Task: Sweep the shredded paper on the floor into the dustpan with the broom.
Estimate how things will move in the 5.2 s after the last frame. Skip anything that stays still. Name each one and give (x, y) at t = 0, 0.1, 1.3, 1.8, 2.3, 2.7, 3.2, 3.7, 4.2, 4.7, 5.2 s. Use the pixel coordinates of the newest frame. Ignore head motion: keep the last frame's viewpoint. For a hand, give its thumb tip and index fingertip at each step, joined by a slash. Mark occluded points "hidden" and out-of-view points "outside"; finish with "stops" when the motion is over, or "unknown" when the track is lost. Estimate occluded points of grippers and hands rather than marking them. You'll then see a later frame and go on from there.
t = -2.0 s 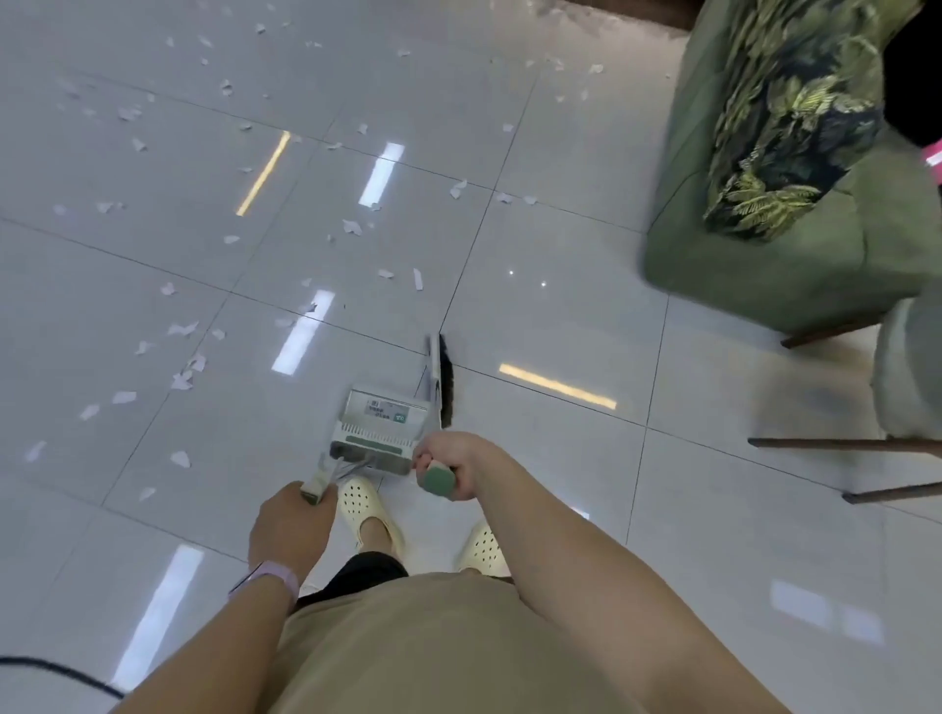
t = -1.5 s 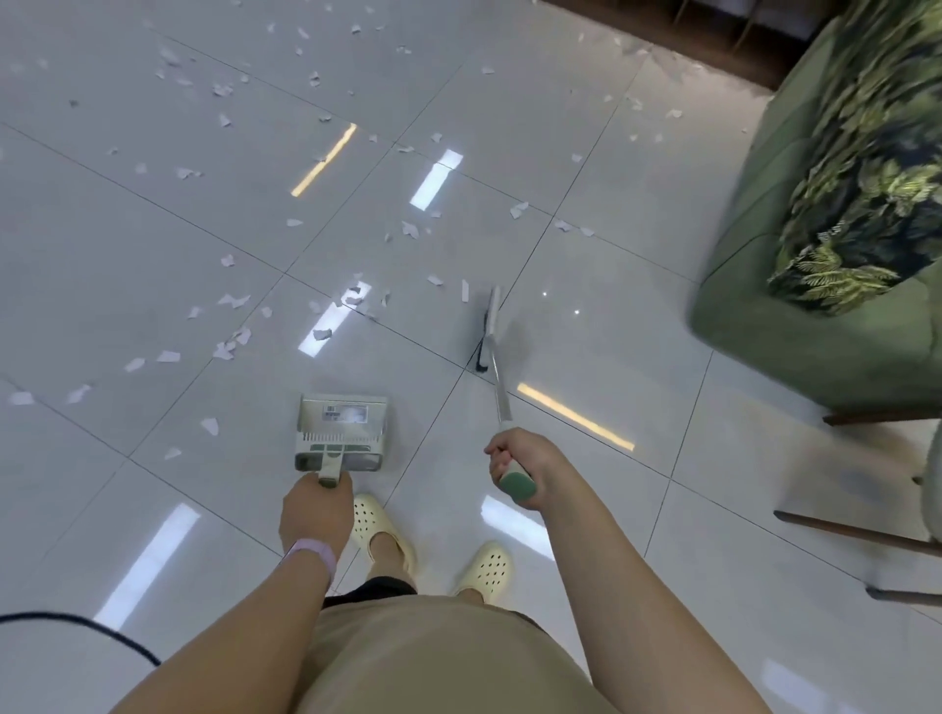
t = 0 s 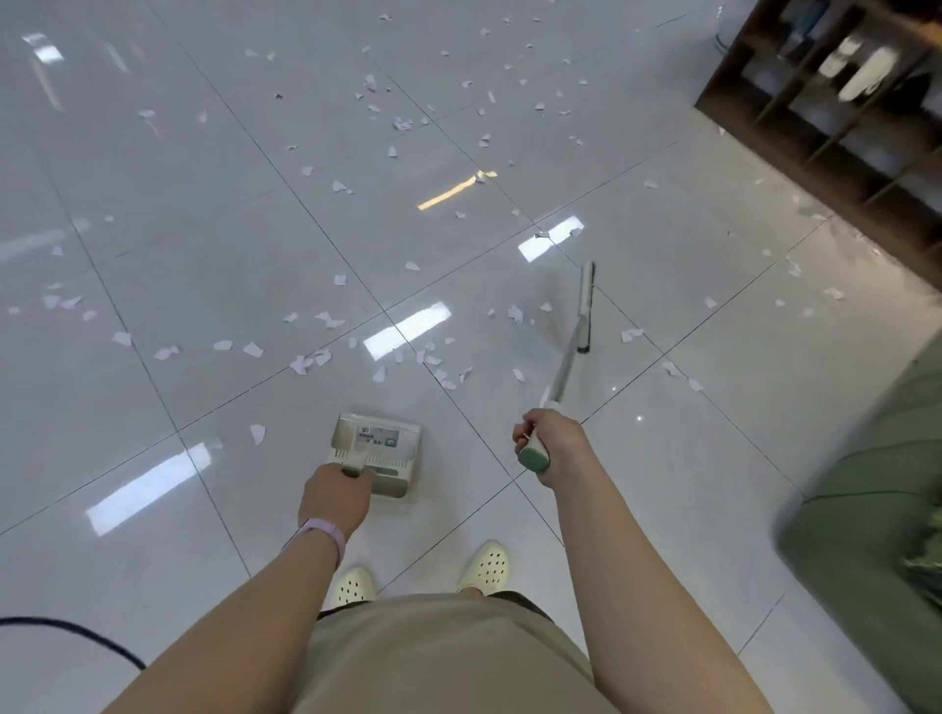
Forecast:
broom with green-tipped handle: (575, 339) (633, 368) (539, 358) (401, 238) (549, 211) (733, 247) (711, 259) (547, 154) (595, 119) (803, 213) (773, 238)
white and green long-handled dustpan: (372, 453) (399, 450) (419, 375) (391, 357) (446, 338) (537, 296) (566, 265) (497, 223) (491, 184) (632, 168) (698, 191)
left hand: (367, 474)/(359, 498) (388, 467)/(382, 490) (413, 391)/(414, 410) (379, 372)/(383, 390) (462, 343)/(460, 361) (518, 302)/(521, 323) (544, 270)/(542, 286) (461, 228)/(459, 238) (475, 195)/(467, 200) (610, 192)/(600, 205) (667, 210)/(659, 227)
right hand: (524, 428)/(526, 422) (561, 424)/(561, 412) (497, 403)/(503, 395) (439, 285)/(457, 288) (562, 272)/(580, 268) (708, 308)/(727, 304) (677, 296)/(687, 289) (538, 181)/(555, 183) (590, 167)/(604, 168) (740, 245)/(742, 247) (750, 275)/(739, 277)

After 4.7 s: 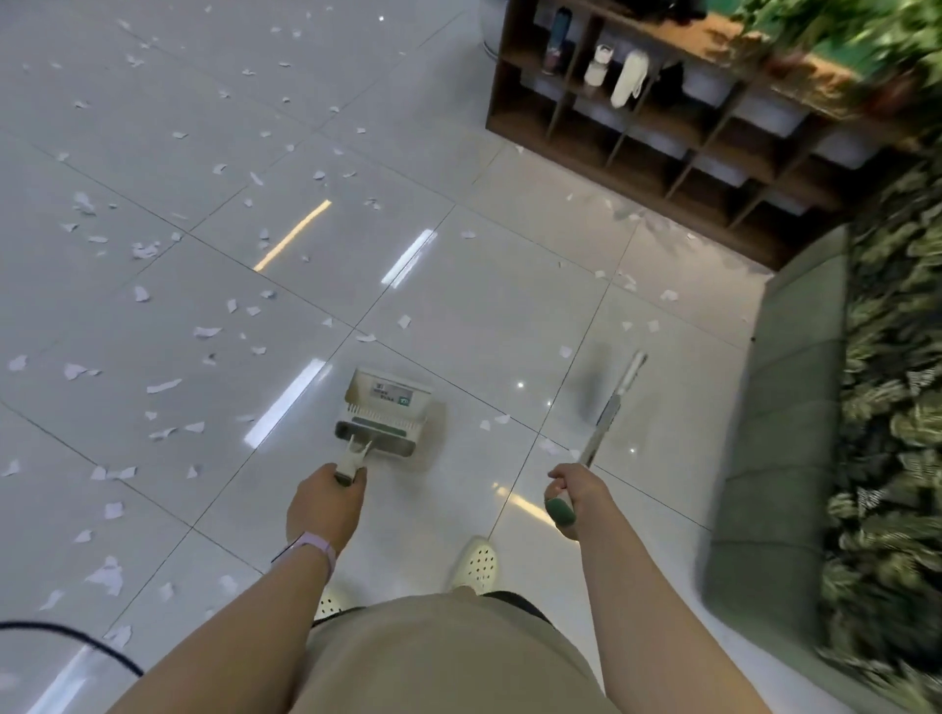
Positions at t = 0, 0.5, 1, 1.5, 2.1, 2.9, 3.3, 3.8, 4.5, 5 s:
broom with green-tipped handle: (606, 417) (585, 452) (502, 363) (636, 362) (660, 310) (525, 182) (672, 180) (826, 222) (697, 152) (727, 102)
white and green long-handled dustpan: (381, 414) (479, 411) (341, 456) (461, 397) (557, 302) (540, 244) (635, 251) (729, 214) (655, 165) (644, 145)
left hand: (360, 467)/(351, 498) (447, 462)/(443, 492) (360, 488)/(371, 516) (434, 424)/(435, 449) (536, 307)/(526, 320) (529, 242)/(521, 244) (626, 232)/(626, 236) (704, 207)/(700, 212) (637, 158)/(635, 169) (648, 143)/(639, 158)
right hand: (549, 479)/(553, 478) (572, 536)/(562, 530) (548, 456)/(561, 446) (630, 418)/(643, 414) (651, 363)/(655, 359) (560, 245)/(557, 250) (687, 245)/(694, 244) (789, 267)/(793, 262) (687, 177)/(670, 192) (744, 143)/(748, 139)

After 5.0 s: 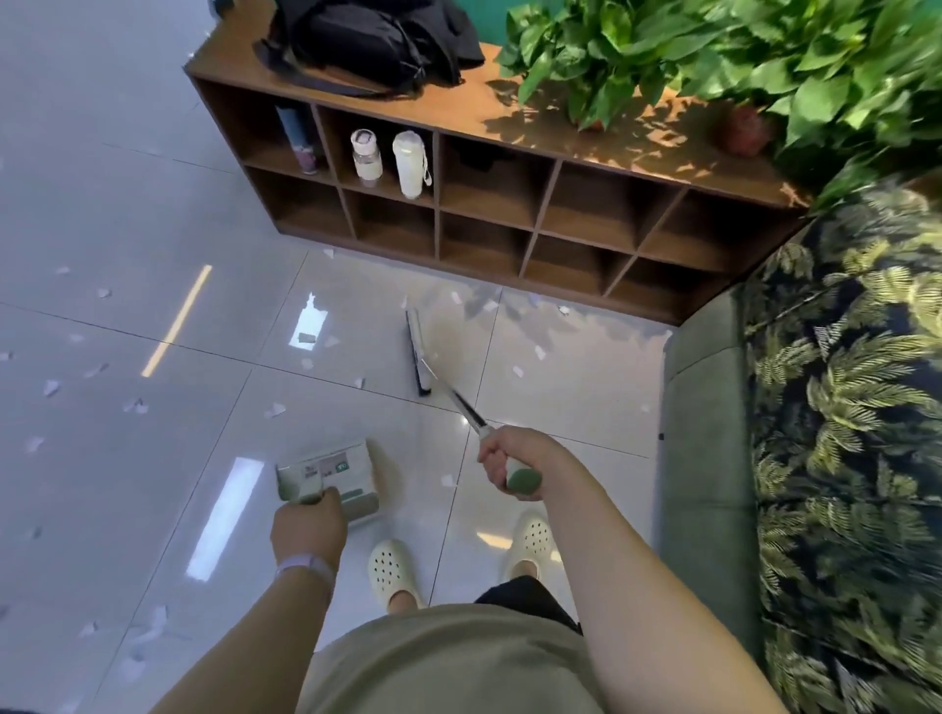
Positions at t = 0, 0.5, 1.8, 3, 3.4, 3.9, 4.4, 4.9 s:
broom with green-tipped handle: (442, 383) (705, 374) (715, 375) (547, 544) (395, 604) (442, 637) (581, 634) (524, 519)
white and green long-handled dustpan: (330, 481) (535, 401) (582, 408) (381, 619) outside outside outside (320, 653)
left hand: (328, 490)/(328, 503) (508, 413)/(508, 439) (559, 407)/(552, 429) (351, 658)/(360, 684) outside outside outside (314, 666)/(328, 686)
right hand: (483, 465)/(488, 454) (693, 469)/(690, 468) (775, 500)/(783, 490) (576, 646)/(571, 648) (495, 653)/(511, 645) (499, 683)/(508, 683) (644, 705)/outside (573, 612)/(572, 612)

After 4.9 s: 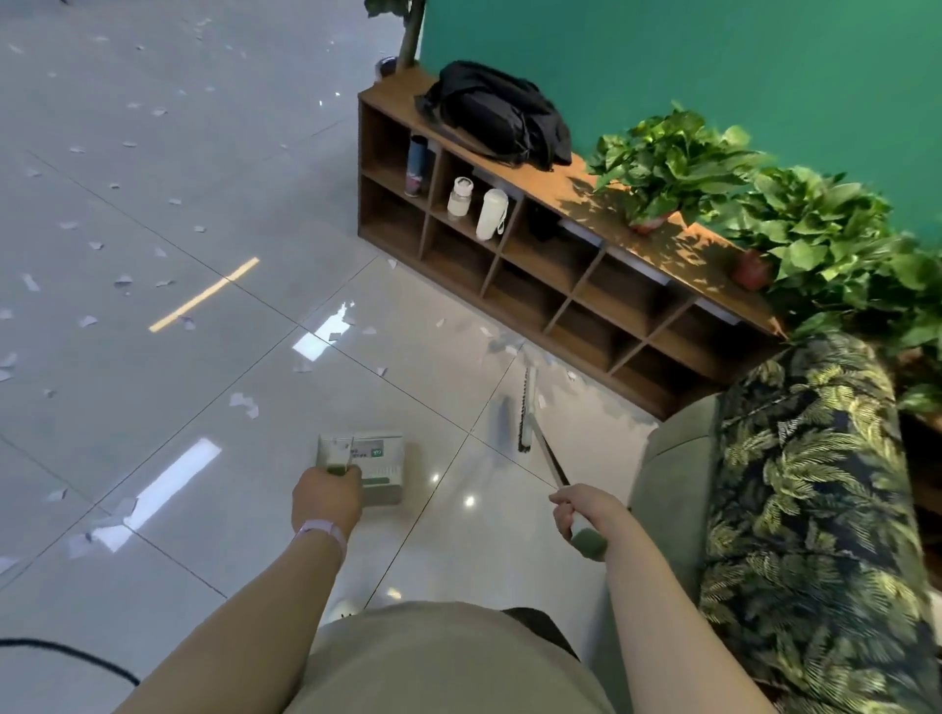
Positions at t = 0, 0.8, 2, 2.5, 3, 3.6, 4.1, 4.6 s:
broom with green-tipped handle: (536, 430) (601, 385) (596, 304) (684, 338) (560, 278) (578, 296) (549, 317) (352, 279)
white and green long-handled dustpan: (361, 465) (433, 359) (521, 316) (567, 304) (541, 305) (495, 303) (437, 330) (324, 345)
left hand: (352, 473)/(358, 491) (418, 377)/(418, 394) (507, 326)/(503, 342) (539, 313)/(532, 329) (507, 318)/(501, 336) (474, 325)/(475, 345) (414, 342)/(419, 357) (308, 365)/(315, 382)
right hand: (554, 508)/(552, 512) (593, 431)/(594, 431) (637, 365)/(637, 368) (691, 376)/(695, 371) (582, 332)/(579, 335) (599, 353)/(596, 353) (559, 347)/(558, 352) (377, 318)/(388, 308)

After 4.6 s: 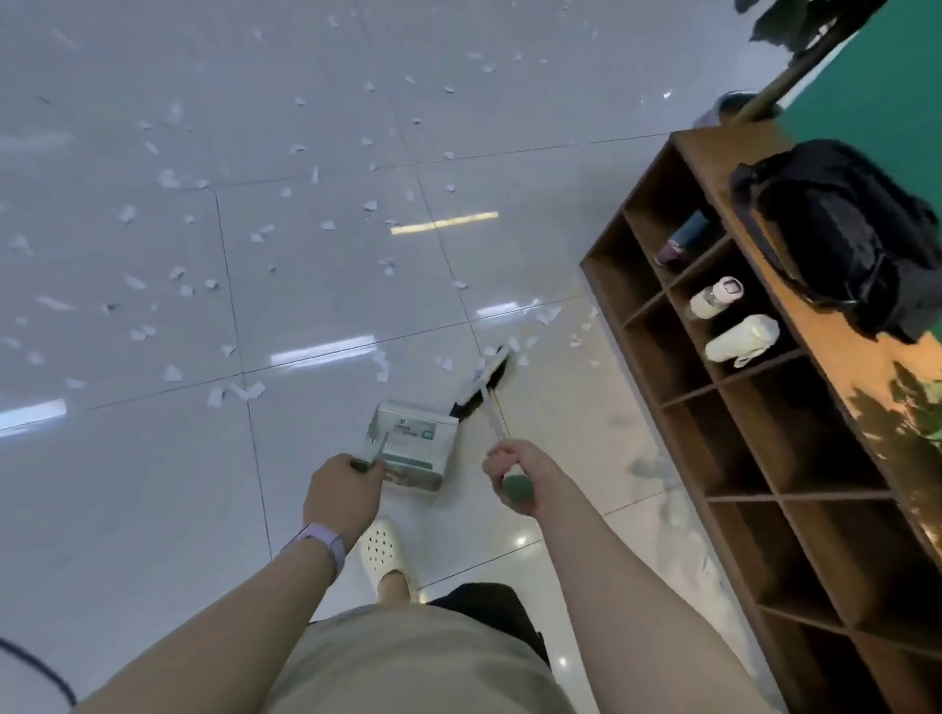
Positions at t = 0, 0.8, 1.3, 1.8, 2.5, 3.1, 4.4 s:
broom with green-tipped handle: (487, 395) (549, 290) (581, 237) (629, 181) (694, 257) (613, 180) (354, 373)
white and green long-handled dustpan: (411, 446) (460, 329) (493, 292) (507, 251) (591, 260) (540, 233) (232, 442)
left hand: (380, 459)/(371, 487) (446, 350)/(441, 371) (467, 318)/(467, 346) (505, 278)/(506, 297) (547, 272)/(543, 296) (520, 271)/(519, 293) (260, 458)/(284, 481)

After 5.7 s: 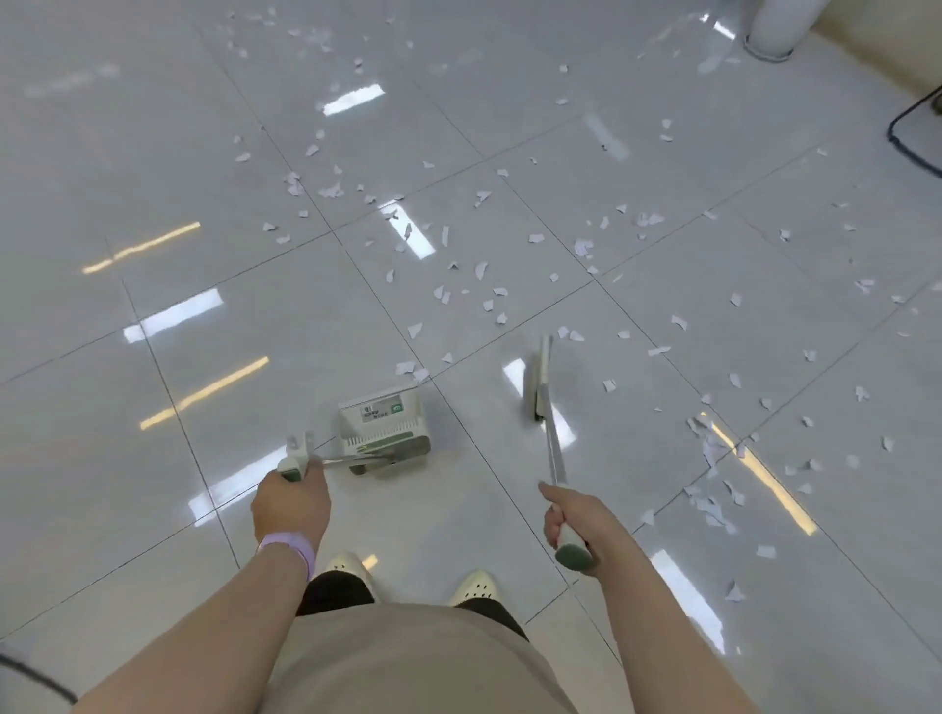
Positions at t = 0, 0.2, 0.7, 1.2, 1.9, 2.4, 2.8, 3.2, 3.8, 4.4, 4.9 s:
broom with green-tipped handle: (549, 420) (418, 370) (366, 331) (506, 235) (393, 182) (597, 139) (430, 117) (260, 100) (464, 52) (360, 36) (488, 68)
white and green long-handled dustpan: (381, 430) (318, 400) (232, 339) (324, 284) (356, 241) (361, 206) (334, 165) (263, 162) (289, 127) (318, 91) (334, 108)
left hand: (315, 458)/(312, 487) (288, 435)/(289, 469) (228, 352)/(220, 381) (274, 311)/(275, 341) (327, 270)/(338, 299) (327, 234)/(335, 266) (292, 174)/(293, 200) (238, 174)/(235, 199) (274, 142)/(278, 164) (296, 109)/(304, 127) (315, 122)/(324, 142)
right hand: (537, 492)/(542, 506) (449, 458)/(454, 461) (422, 372)/(431, 372) (463, 296)/(464, 289) (434, 223)/(443, 218) (525, 201)/(520, 197) (436, 172)/(445, 162) (310, 148)/(312, 140) (405, 77)/(420, 85) (382, 69)/(387, 59) (470, 132)/(466, 138)

